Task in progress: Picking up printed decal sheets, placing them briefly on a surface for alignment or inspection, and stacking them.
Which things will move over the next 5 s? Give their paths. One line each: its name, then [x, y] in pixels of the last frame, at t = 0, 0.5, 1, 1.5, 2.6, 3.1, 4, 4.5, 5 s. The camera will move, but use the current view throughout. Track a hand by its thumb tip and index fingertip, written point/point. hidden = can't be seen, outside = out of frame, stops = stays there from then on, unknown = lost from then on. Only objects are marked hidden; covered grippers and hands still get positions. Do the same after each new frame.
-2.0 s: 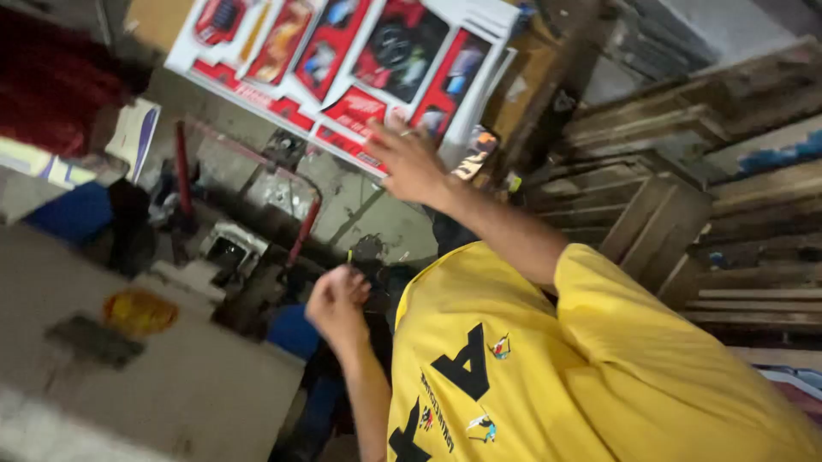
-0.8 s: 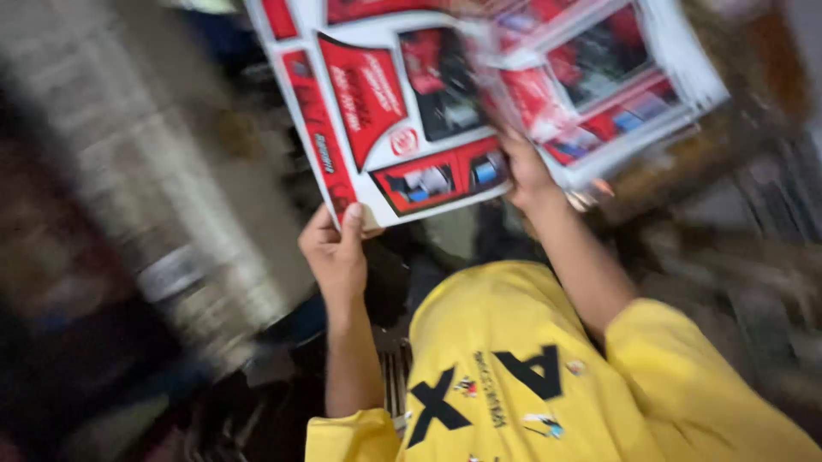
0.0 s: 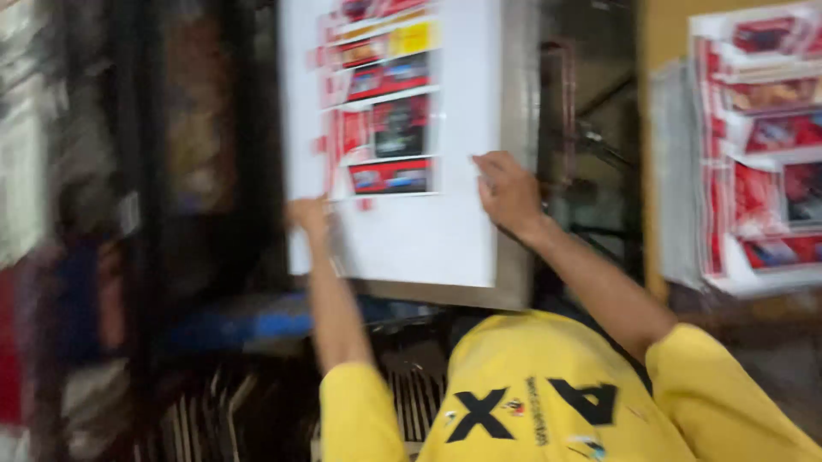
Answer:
red car decal sheet: [777, 148] [754, 128] [751, 137] [805, 149] [372, 114] hidden hidden hidden hidden
red car decal sheet: hidden hidden hidden hidden outside [773, 173] [814, 179] [543, 110] [501, 115]
left hand: [325, 187]/[323, 195] [551, 264]/[549, 254] [640, 248]/[639, 247] [721, 222]/[711, 201] [355, 256]/[354, 246] [638, 290]/[636, 280] [701, 255]/[691, 244] [460, 196]/[458, 206] [392, 220]/[389, 219]
right hand: [485, 176]/[476, 156] [629, 231]/[651, 195] unknown

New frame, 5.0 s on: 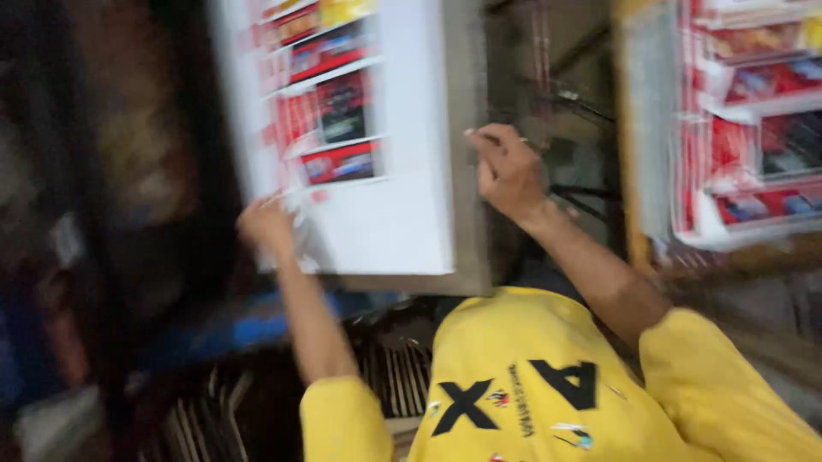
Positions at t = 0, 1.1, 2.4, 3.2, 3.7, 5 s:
red car decal sheet: [764, 96] [686, 63] [343, 91] hidden hidden hidden
red car decal sheet: hidden hidden [717, 87] [714, 79] [723, 79] [270, 116]
left hand: [278, 201]/[276, 200] [550, 182]/[550, 187] [306, 206]/[302, 207] [588, 237]/[586, 232] [628, 166]/[621, 146] [272, 248]/[274, 238]
right hand: [486, 150]/[475, 124] [572, 180]/[575, 163] [472, 160]/[460, 139] [587, 200]/[591, 184] [682, 168]/[702, 143] [497, 178]/[487, 160]

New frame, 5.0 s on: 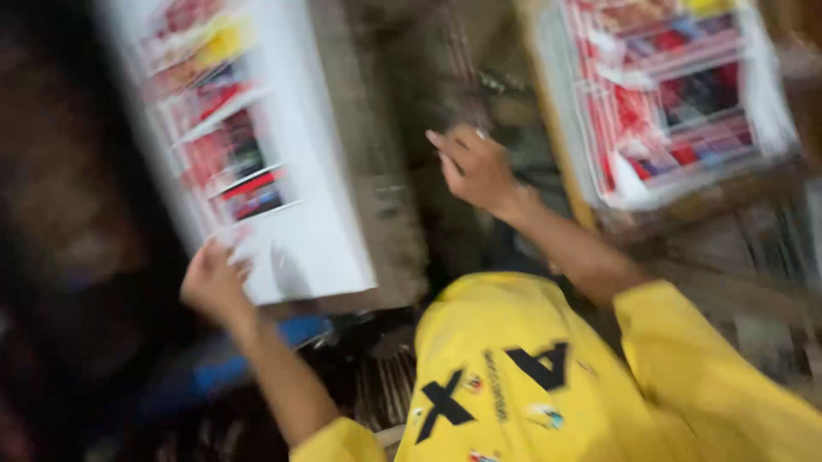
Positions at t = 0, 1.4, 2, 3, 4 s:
red car decal sheet: [668, 64] [603, 62] [313, 108] hidden hidden
red car decal sheet: hidden [643, 108] [643, 108] [643, 108] [624, 119]
left hand: [225, 248]/[228, 238] [539, 167]/[526, 143] [284, 194]/[291, 203] [646, 234]/[643, 237] [623, 174]/[625, 171]
right hand: [449, 158]/[436, 140] [605, 156]/[598, 136] [388, 172]/[381, 141] [501, 342]/[504, 335] [693, 175]/[705, 153]

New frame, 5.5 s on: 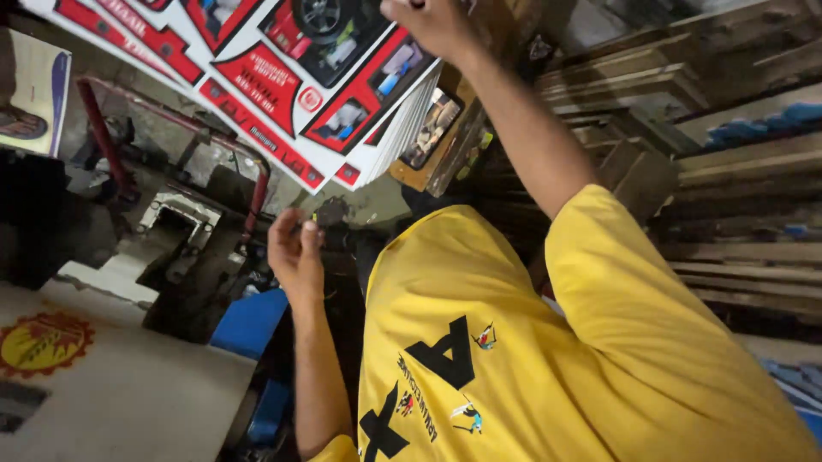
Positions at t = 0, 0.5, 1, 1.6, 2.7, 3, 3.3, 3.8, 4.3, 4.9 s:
red car decal sheet: hidden [260, 55] [157, 102] [120, 87] hidden hidden hidden [94, 185] hidden hidden
red car decal sheet: hidden hidden outside outside outside outside outside [73, 113] [58, 131] hidden
left hand: [311, 223]/[298, 210] [287, 193]/[302, 202] [200, 246]/[208, 231] [169, 201]/[183, 209] [347, 157]/[353, 150] [320, 83]/[316, 67] [268, 125]/[259, 100] [186, 194]/[204, 193] [190, 221]/[194, 224] [327, 164]/[324, 157]

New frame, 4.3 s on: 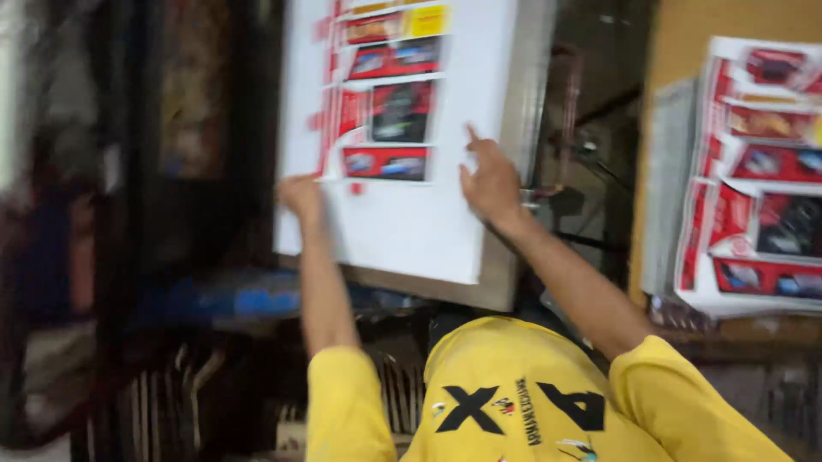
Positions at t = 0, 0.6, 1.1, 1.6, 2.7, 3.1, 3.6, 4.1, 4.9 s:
red car decal sheet: [764, 173] [722, 133] [760, 144] [711, 102] [203, 111] [203, 111] [203, 111] [203, 111] hidden
red car decal sheet: hidden hidden hidden [700, 148] [700, 148] [654, 152] [718, 162] [569, 128] [306, 69]
left hand: [307, 179]/[307, 183] [492, 245]/[488, 239] [569, 216]/[566, 216] [558, 205]/[550, 201] [331, 245]/[346, 249] [564, 276]/[565, 271] [650, 234]/[641, 239] [508, 230]/[499, 226] [268, 186]/[251, 189]
right hand: [465, 169]/[470, 127] [555, 221]/[580, 185] [583, 210]/[602, 173] [635, 205]/[621, 177] [586, 203]/[612, 169] [575, 235]/[588, 200] [678, 238]/[697, 211] [615, 209]/[596, 201] [414, 182]/[406, 152]

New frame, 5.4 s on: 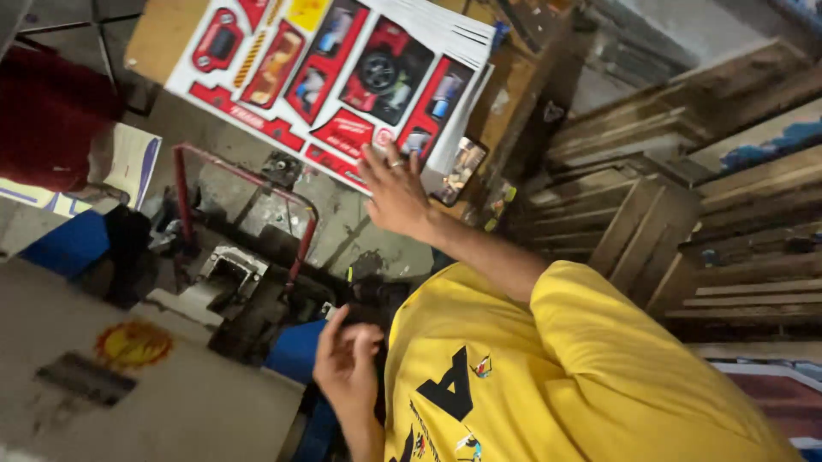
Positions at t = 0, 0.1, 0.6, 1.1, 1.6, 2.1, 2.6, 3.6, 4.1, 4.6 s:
red car decal sheet: [331, 71] [331, 73] [312, 92] [266, 176] [126, 294] [108, 398] hidden hidden outside hidden
red car decal sheet: hidden hidden hidden [372, 62] [372, 62] [372, 62] [348, 46] [337, 134] [109, 314] [78, 384]
left hand: [355, 334]/[338, 313] [386, 309]/[369, 287] [348, 233]/[364, 224] [320, 292]/[311, 273] [197, 374]/[207, 370] [190, 437]/[195, 436] [399, 294]/[397, 285] [359, 246]/[349, 231] [187, 385]/[196, 380] outside
right hand: [371, 201]/[359, 159] [381, 206]/[362, 166] [362, 217]/[342, 187] [401, 179]/[380, 156] [223, 288]/[191, 257] [238, 286]/[196, 282] [423, 154]/[399, 110] [459, 133]/[443, 123] [216, 301]/[189, 284] [237, 321]/[208, 319]

